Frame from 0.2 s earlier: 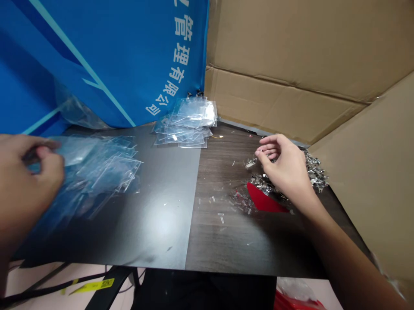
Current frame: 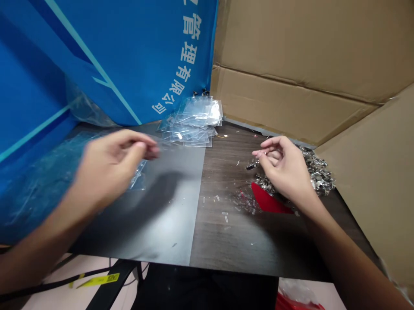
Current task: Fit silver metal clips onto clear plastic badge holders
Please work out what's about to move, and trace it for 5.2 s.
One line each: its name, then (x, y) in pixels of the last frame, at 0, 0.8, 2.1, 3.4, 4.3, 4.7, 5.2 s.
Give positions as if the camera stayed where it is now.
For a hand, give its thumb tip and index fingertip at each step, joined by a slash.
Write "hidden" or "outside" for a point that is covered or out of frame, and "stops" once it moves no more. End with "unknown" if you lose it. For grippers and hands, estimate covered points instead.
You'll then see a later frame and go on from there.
clear plastic badge holder: (157, 155) (205, 199) (206, 197) (199, 185) (199, 124) (199, 106) (200, 107)
silver metal clip: (254, 164) hidden (210, 197) (215, 184) hidden hidden hidden
left hand: (145, 147)/(148, 147) (205, 203)/(214, 175) (210, 190)/(211, 179) (210, 187)/(215, 180) unknown
right hand: (256, 153)/(262, 148) (214, 185)/(212, 199) (207, 202)/(218, 216) (218, 184)/(221, 199) (225, 177)/(222, 169) (226, 176)/(221, 173) (271, 161)/(275, 155)

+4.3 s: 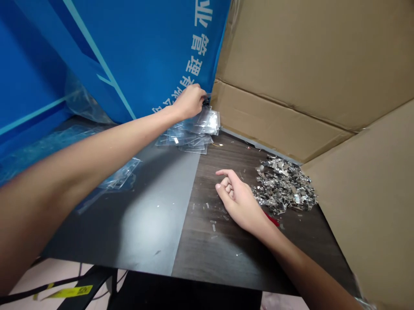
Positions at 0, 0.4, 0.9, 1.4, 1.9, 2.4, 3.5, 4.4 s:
clear plastic badge holder: (197, 130) (199, 114) stops
clear plastic badge holder: hidden hidden hidden hidden (114, 145) hidden (186, 192) (196, 199)
silver metal clip: hidden hidden hidden hidden (266, 172) (272, 174) (220, 216) hidden
right hand: (217, 185)/(214, 177) (218, 184)/(214, 180) (261, 174)/(266, 168) (265, 176)/(264, 174) (272, 175)/(266, 175) (273, 173)/(273, 177) (207, 199)/(195, 204) (204, 204)/(196, 216)

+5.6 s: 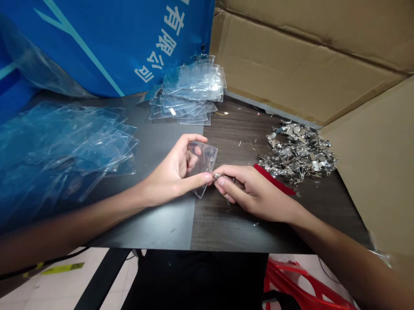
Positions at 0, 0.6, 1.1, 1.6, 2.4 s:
clear plastic badge holder: (203, 169) (201, 167) (199, 167) (203, 165) (199, 160)
silver metal clip: (216, 177) (216, 178) (215, 177) (217, 172) (212, 162)
left hand: (215, 176)/(207, 142) (214, 176)/(203, 140) (214, 180)/(202, 144) (210, 171)/(202, 139) (208, 156)/(214, 158)
right hand: (214, 180)/(216, 194) (216, 185)/(217, 194) (216, 182)/(215, 193) (218, 177)/(215, 185) (225, 170)/(226, 173)

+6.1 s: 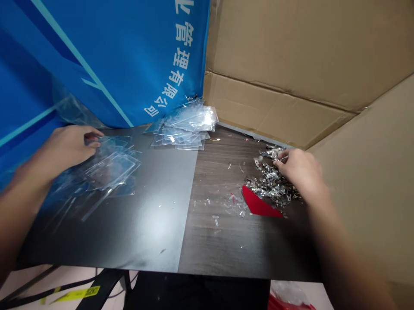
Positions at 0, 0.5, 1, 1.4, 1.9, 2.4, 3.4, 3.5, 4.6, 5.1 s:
clear plastic badge holder: hidden hidden (98, 150) (107, 145) (200, 196) (203, 188) (191, 192) (188, 193) (197, 200) (194, 197)
silver metal clip: hidden (285, 157) (286, 154) (277, 149) (218, 182) (221, 190) (205, 192) (204, 191) (201, 202) (208, 200)
left hand: (103, 144)/(102, 137) (91, 136)/(96, 132) (97, 140)/(102, 139) (114, 127)/(118, 131) (201, 174)/(199, 179) (209, 198)/(203, 171) (199, 187)/(200, 171) (198, 186)/(200, 170) (203, 193)/(205, 181) (202, 201)/(207, 176)
right hand: (277, 162)/(277, 161) (284, 163)/(280, 161) (284, 157)/(282, 161) (276, 148)/(274, 151) (203, 189)/(211, 194) (205, 191)/(207, 199) (206, 197)/(201, 208) (206, 196)/(200, 204) (199, 204)/(209, 217) (203, 206)/(207, 218)

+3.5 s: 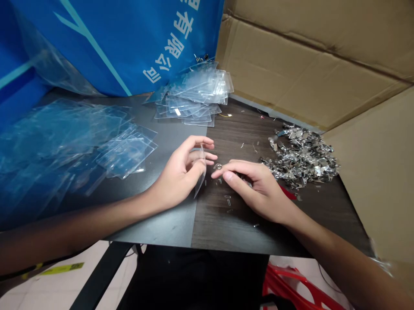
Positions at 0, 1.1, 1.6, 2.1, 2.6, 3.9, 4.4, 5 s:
clear plastic badge holder: (200, 171) (210, 178) (208, 174) (207, 173) (206, 175) (215, 164) (213, 177) (185, 79)
silver metal clip: (219, 168) (214, 180) (225, 178) (226, 178) (226, 180) (229, 158) (235, 160) (196, 46)
left hand: (211, 163)/(213, 145) (217, 170)/(218, 158) (219, 179)/(221, 152) (225, 179)/(219, 152) (227, 181)/(222, 154) (214, 158)/(207, 155) (223, 169)/(219, 175) (198, 56)/(191, 66)
right hand: (222, 174)/(214, 183) (214, 182)/(224, 196) (219, 184)/(223, 197) (224, 185)/(229, 196) (225, 187)/(228, 197) (230, 160)/(227, 162) (220, 169)/(232, 158) (231, 149)/(229, 148)

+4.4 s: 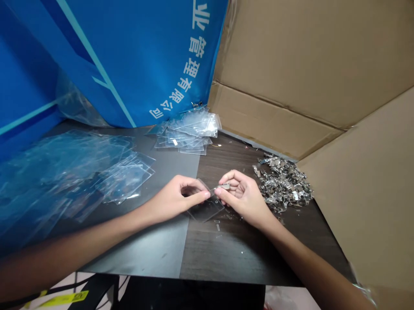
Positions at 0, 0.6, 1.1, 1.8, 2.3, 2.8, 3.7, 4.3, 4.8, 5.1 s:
clear plastic badge holder: (206, 201) (185, 120) (198, 104) (189, 126) stops
silver metal clip: (223, 187) (194, 103) hidden hidden hidden hidden hidden hidden hidden hidden
clear plastic badge holder: hidden hidden hidden hidden hidden (112, 159) hidden (202, 193) (213, 199) (212, 182)
silver metal clip: hidden hidden hidden hidden hidden (272, 166) (262, 161) (222, 190) (228, 191) (238, 192)
left hand: (213, 195)/(210, 200) (196, 109)/(190, 114) (204, 97)/(197, 100) (155, 128)/(146, 127) (124, 156)/(122, 151) (112, 161)/(111, 149) unknown
right hand: (211, 194)/(221, 185) (220, 177)/(219, 175) (224, 177)/(223, 173) (259, 170)/(262, 165) (265, 173)/(264, 171) (271, 168)/(268, 164) (260, 163)/(262, 165) (209, 193)/(211, 192) (213, 193)/(218, 200) (222, 189)/(222, 190)

